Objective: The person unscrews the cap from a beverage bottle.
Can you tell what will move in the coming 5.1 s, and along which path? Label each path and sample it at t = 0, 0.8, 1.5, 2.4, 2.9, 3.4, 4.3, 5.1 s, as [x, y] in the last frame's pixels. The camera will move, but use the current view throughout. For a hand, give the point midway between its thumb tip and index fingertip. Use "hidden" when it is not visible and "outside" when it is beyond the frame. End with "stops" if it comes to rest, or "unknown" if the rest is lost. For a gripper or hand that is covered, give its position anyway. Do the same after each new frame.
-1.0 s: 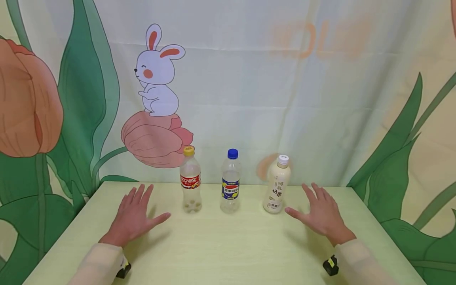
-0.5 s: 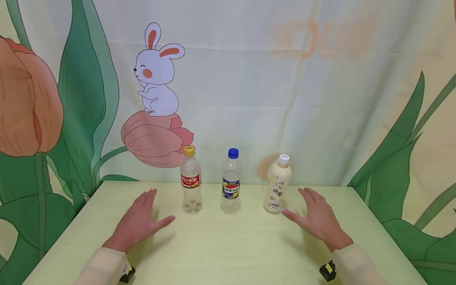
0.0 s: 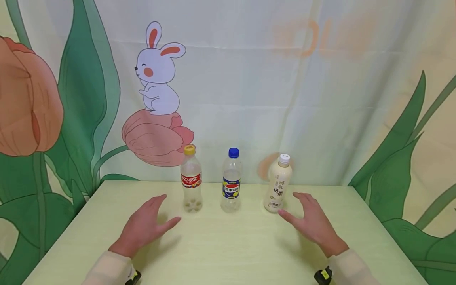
left hand: [174, 198] [189, 202] [209, 195] [221, 187] [225, 182] [227, 179] stops
right hand: [275, 195] [264, 195] [248, 185] [239, 160] [235, 150] [229, 149] stops

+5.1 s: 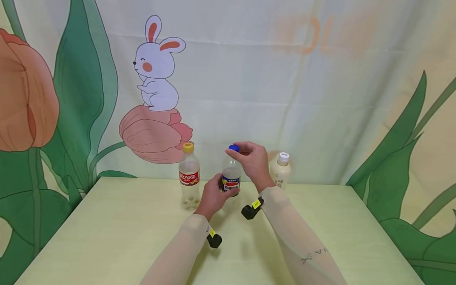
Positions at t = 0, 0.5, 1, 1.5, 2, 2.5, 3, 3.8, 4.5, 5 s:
clear Pepsi bottle with blue label: [231, 182] [232, 183] [233, 186] [232, 193] [234, 199] [235, 205] [235, 209] stops
blue bottle cap: [234, 149] [235, 149] [238, 151] [237, 156] [238, 160] [240, 165] stops
left hand: [228, 176] [229, 177] [229, 181] [230, 186] [233, 192] [235, 198] stops
right hand: [224, 147] [226, 148] [228, 149] [227, 154] [228, 159] [229, 164] [230, 168] stops

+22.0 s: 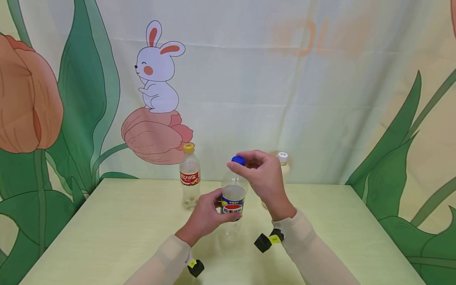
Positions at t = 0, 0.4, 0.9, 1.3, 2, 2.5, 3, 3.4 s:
clear Pepsi bottle with blue label: [233, 203] [231, 200] [230, 192] [230, 186] [233, 184] stops
blue bottle cap: [238, 161] [241, 159] [236, 173] [237, 186] [231, 210] [230, 216] [229, 219] [230, 220]
left hand: [233, 196] [231, 194] [230, 184] [228, 180] stops
right hand: [227, 159] [230, 156] [227, 170] [227, 182] [223, 203] [223, 209] [221, 212] [222, 213]

